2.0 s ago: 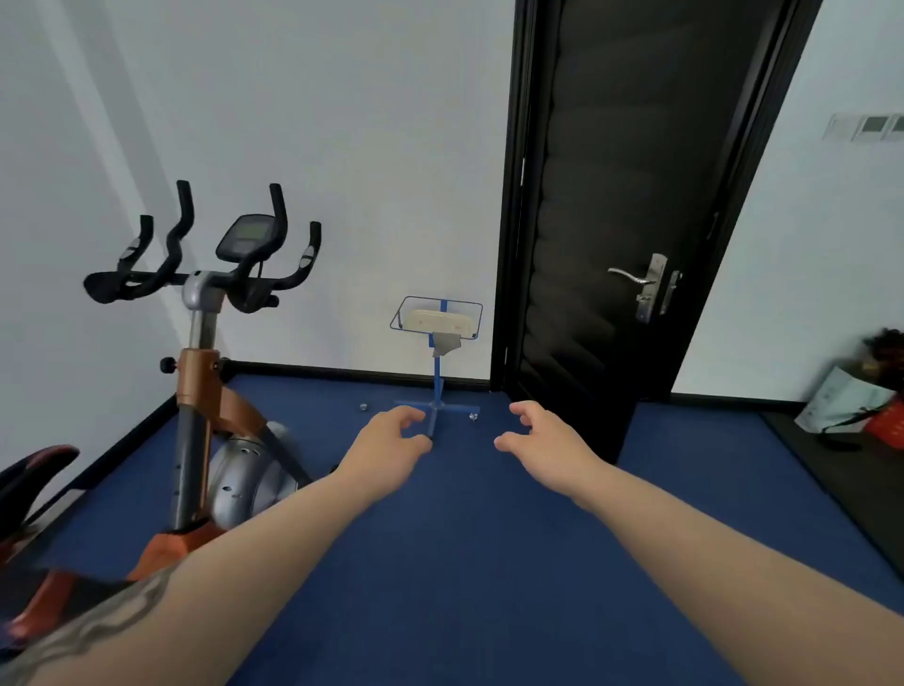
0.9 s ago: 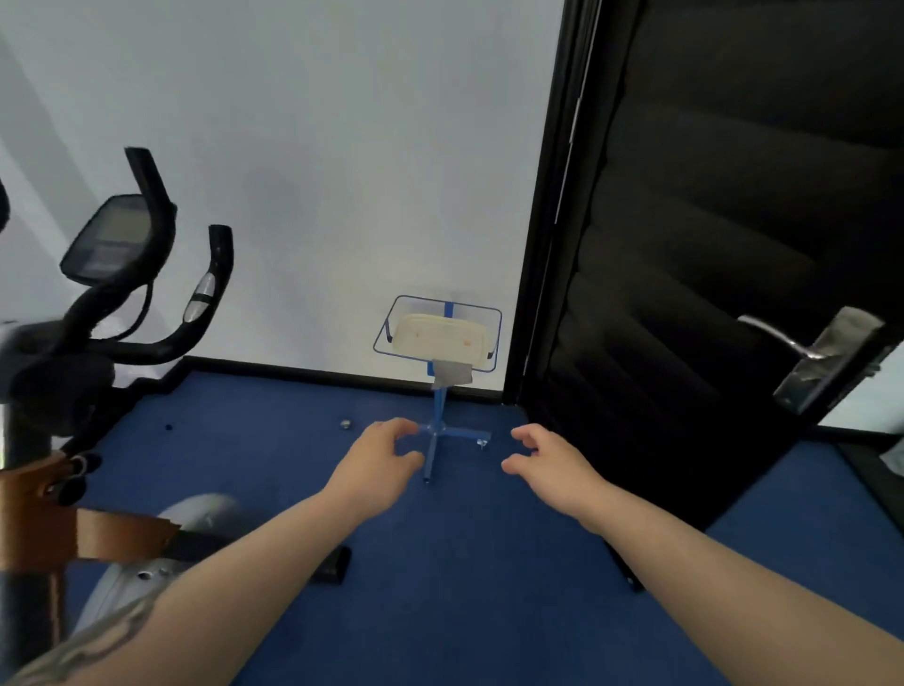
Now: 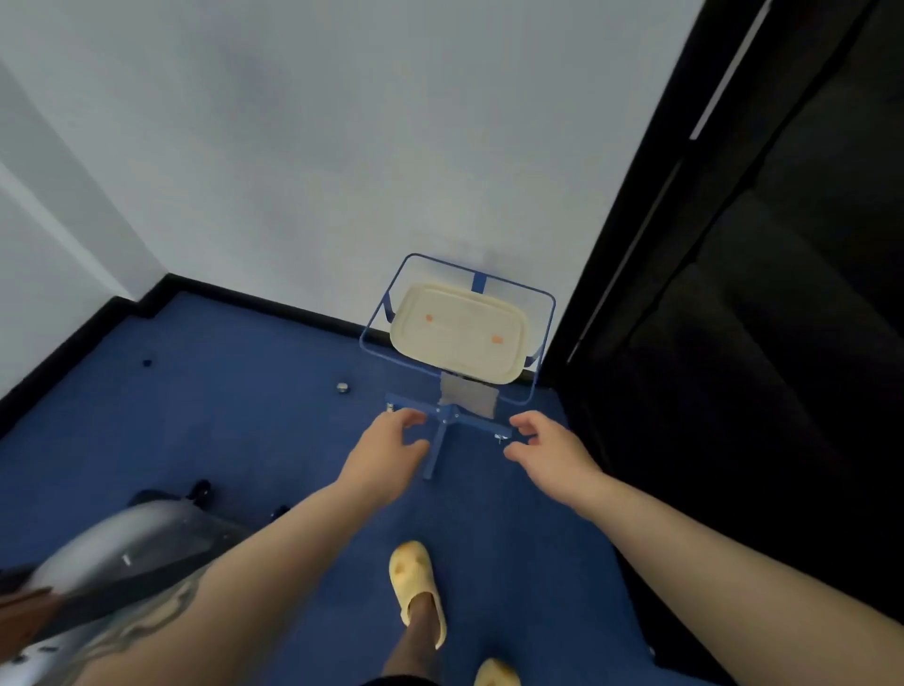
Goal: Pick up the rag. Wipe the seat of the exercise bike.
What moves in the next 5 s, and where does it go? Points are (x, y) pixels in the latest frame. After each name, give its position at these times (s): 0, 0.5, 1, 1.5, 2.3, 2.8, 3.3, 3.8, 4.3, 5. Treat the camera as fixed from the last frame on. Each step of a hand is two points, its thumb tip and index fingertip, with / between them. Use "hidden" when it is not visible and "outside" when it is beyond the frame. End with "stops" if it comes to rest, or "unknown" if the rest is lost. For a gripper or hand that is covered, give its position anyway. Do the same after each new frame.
grey cloth rag: (469, 395) (469, 395) (468, 394) (468, 387) (413, 344) (196, 610) outside hidden hidden hidden
left hand: (418, 439)/(422, 411) (431, 378)/(439, 363) (437, 391)/(445, 377) (434, 382)/(441, 367) (359, 373)/(354, 346) outside unknown
right hand: (507, 444)/(508, 414) (481, 390)/(480, 373) (474, 397)/(481, 385) (474, 384)/(478, 381) (415, 340)/(424, 325) (185, 610)/(177, 608) unknown

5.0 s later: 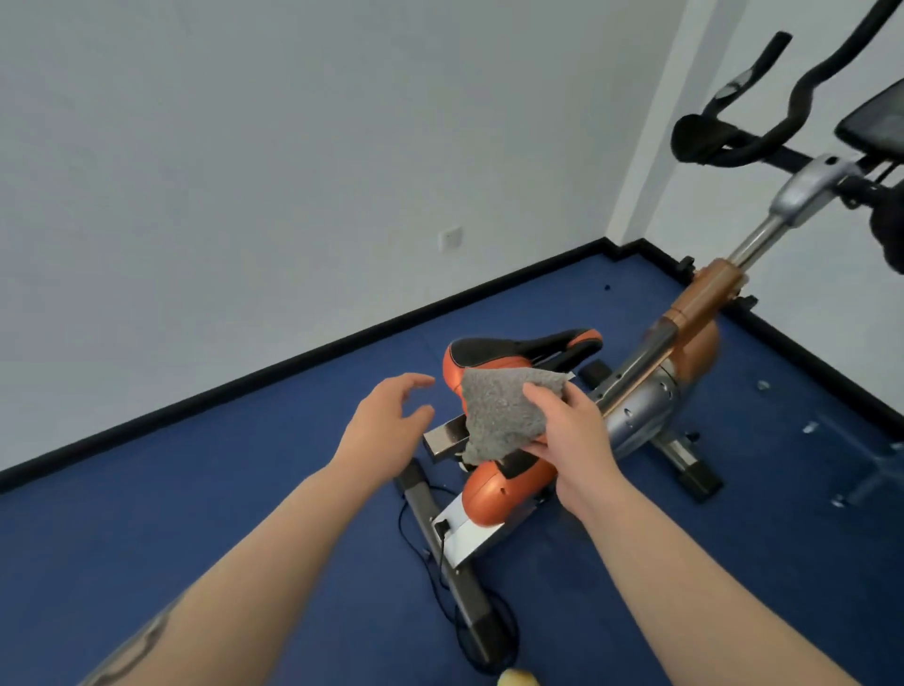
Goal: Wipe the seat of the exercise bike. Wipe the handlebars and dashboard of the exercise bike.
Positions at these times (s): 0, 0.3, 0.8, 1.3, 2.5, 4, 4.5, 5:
grey cloth rag: (506, 409) (446, 398) (352, 363) (366, 310) (505, 182) (711, 117) (708, 128) (722, 126)
left hand: (424, 405)/(432, 376) (380, 394)/(388, 367) (300, 343)/(315, 325) (338, 300)/(354, 289) (488, 179)/(503, 178) (694, 123)/(721, 114) (692, 112)/(721, 112) (693, 122)/(719, 109)
right hand: (526, 384)/(523, 375) (462, 370)/(458, 366) (369, 347)/(368, 343) (380, 300)/(379, 301) (518, 176)/(518, 176) (696, 116)/(714, 120) (696, 135)/(708, 135) (727, 130)/(736, 123)

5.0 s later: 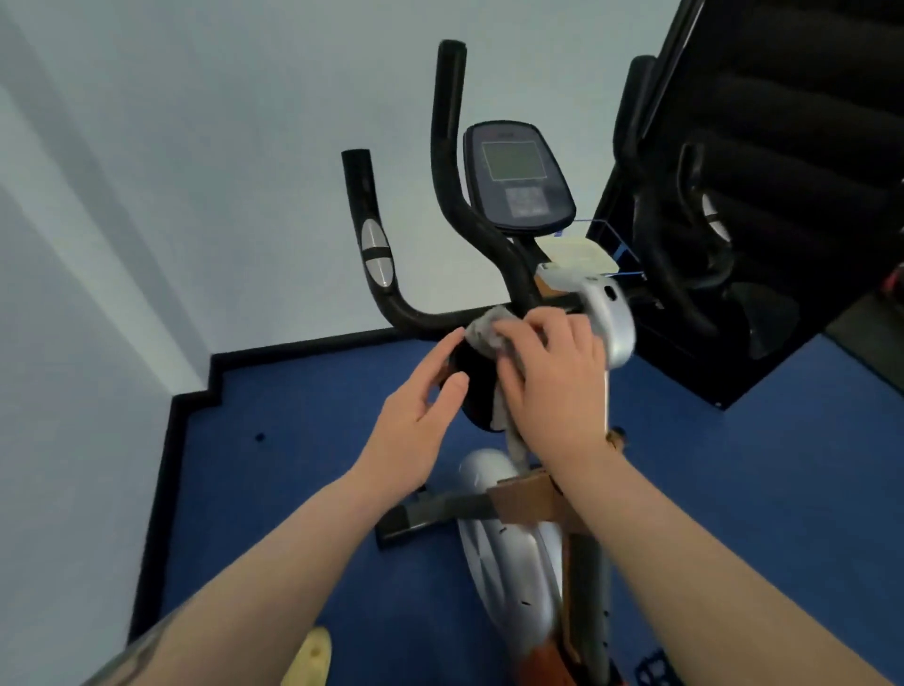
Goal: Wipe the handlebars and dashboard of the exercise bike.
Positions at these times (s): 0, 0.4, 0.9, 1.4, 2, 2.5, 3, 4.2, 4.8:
grey cloth rag: (493, 344) (505, 357) (525, 368) (515, 377) (504, 364) (463, 364) (481, 403) (470, 387) (532, 371)
left hand: (463, 374)/(466, 328) (460, 377)/(469, 343) (458, 375)/(465, 339) (459, 374)/(469, 341) (454, 371)/(469, 345) (420, 350)/(458, 339) (423, 346)/(463, 339) (444, 348)/(473, 327) (464, 327)/(488, 329)
right hand: (514, 349)/(512, 332) (506, 315)/(506, 311) (531, 335)/(542, 342) (531, 325)/(551, 371) (515, 338)/(527, 329) (462, 341)/(458, 327) (489, 422)/(491, 392) (477, 371)/(474, 362) (546, 334)/(547, 379)

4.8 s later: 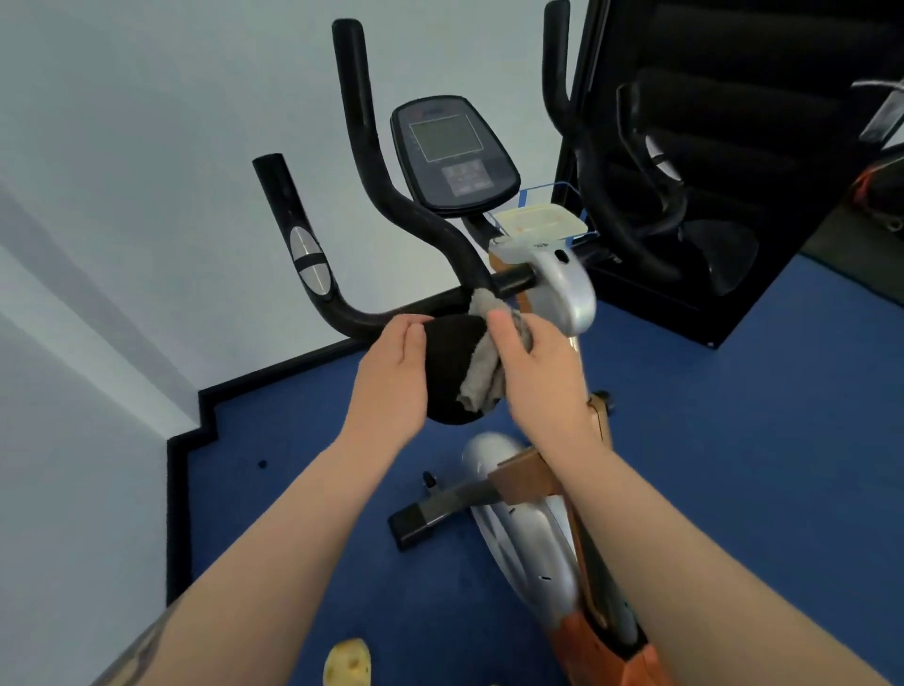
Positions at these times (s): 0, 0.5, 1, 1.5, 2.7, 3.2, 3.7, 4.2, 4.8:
grey cloth rag: (486, 354) (484, 368) (460, 407) (478, 352) (438, 321) (446, 353) (457, 356) (475, 357) (487, 390)
left hand: (411, 322)/(438, 318) (407, 324)/(440, 323) (415, 326)/(444, 327) (419, 338)/(448, 321) (397, 330)/(435, 318) (409, 346)/(426, 370) (405, 342)/(426, 359) (408, 344)/(429, 361) (407, 347)/(436, 359)
right hand: (494, 313)/(503, 359) (502, 303)/(524, 361) (493, 378)/(478, 404) (482, 364)/(499, 326) (428, 310)/(426, 280) (418, 307)/(435, 322) (456, 310)/(460, 307) (483, 323)/(486, 311) (496, 373)/(504, 362)

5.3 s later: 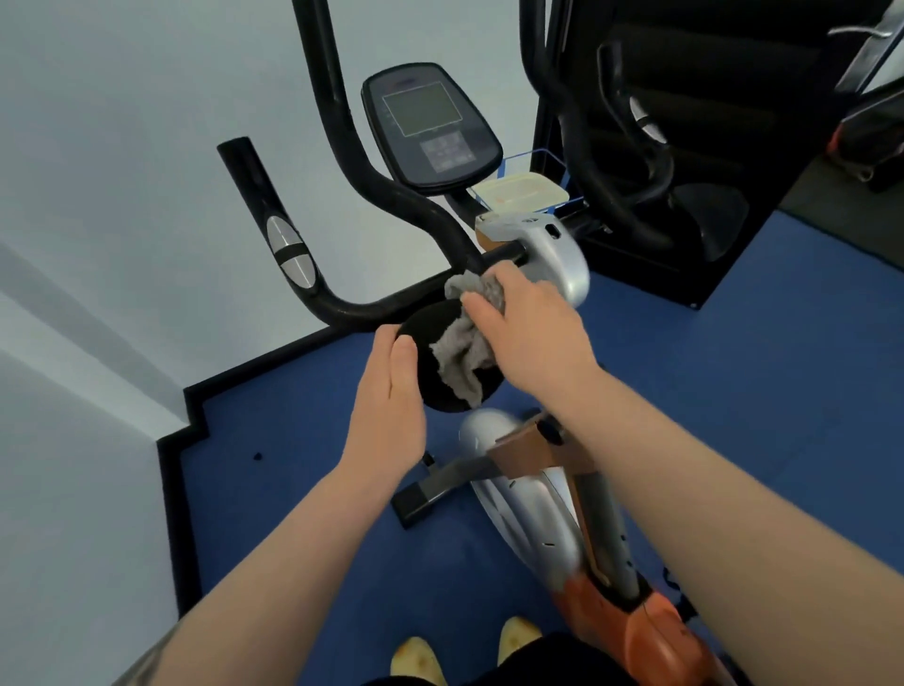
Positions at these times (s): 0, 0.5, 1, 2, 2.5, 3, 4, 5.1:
grey cloth rag: (465, 337) (463, 346) (472, 343) (437, 325) (424, 353) (437, 389) (452, 405) (493, 364)
left hand: (403, 335)/(434, 341) (403, 333)/(432, 348) (405, 338)/(437, 338) (396, 348)/(417, 318) (399, 351)/(415, 322) (393, 354)/(413, 322) (398, 346)/(414, 321) (400, 334)/(432, 330)
right hand: (468, 289)/(488, 289) (454, 289)/(466, 280) (485, 301)/(485, 310) (440, 329)/(431, 318) (409, 353)/(405, 326) (426, 375)/(423, 349) (438, 371)/(431, 350) (496, 347)/(501, 330)

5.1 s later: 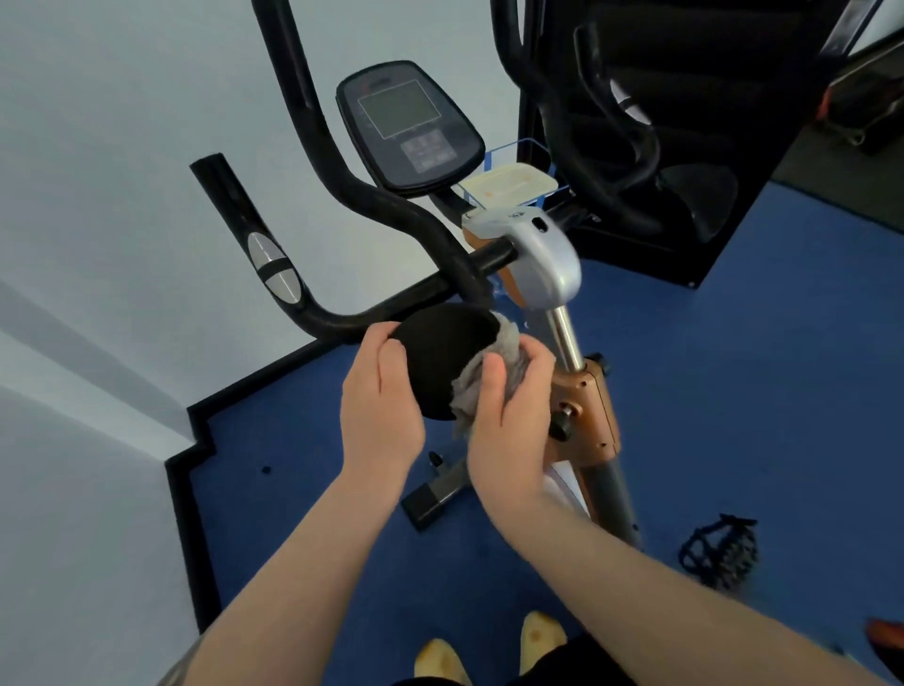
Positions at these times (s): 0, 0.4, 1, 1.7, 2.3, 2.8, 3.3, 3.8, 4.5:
grey cloth rag: (487, 368) (481, 356) (432, 315) (437, 405) (467, 336) (488, 354) (479, 352) (475, 352) (448, 348)
left hand: (390, 344)/(423, 337) (387, 344)/(422, 332) (385, 352)/(421, 365) (384, 369)/(424, 366) (399, 345)/(431, 346) (396, 344)/(434, 330) (396, 343)/(435, 338) (396, 343)/(434, 328) (401, 351)/(427, 334)
right hand: (488, 350)/(492, 332) (479, 339)/(491, 313) (430, 353)/(426, 331) (418, 403)/(409, 374) (442, 300)/(449, 291) (478, 344)/(492, 320) (483, 321)/(494, 304) (473, 330)/(489, 311) (419, 300)/(445, 299)

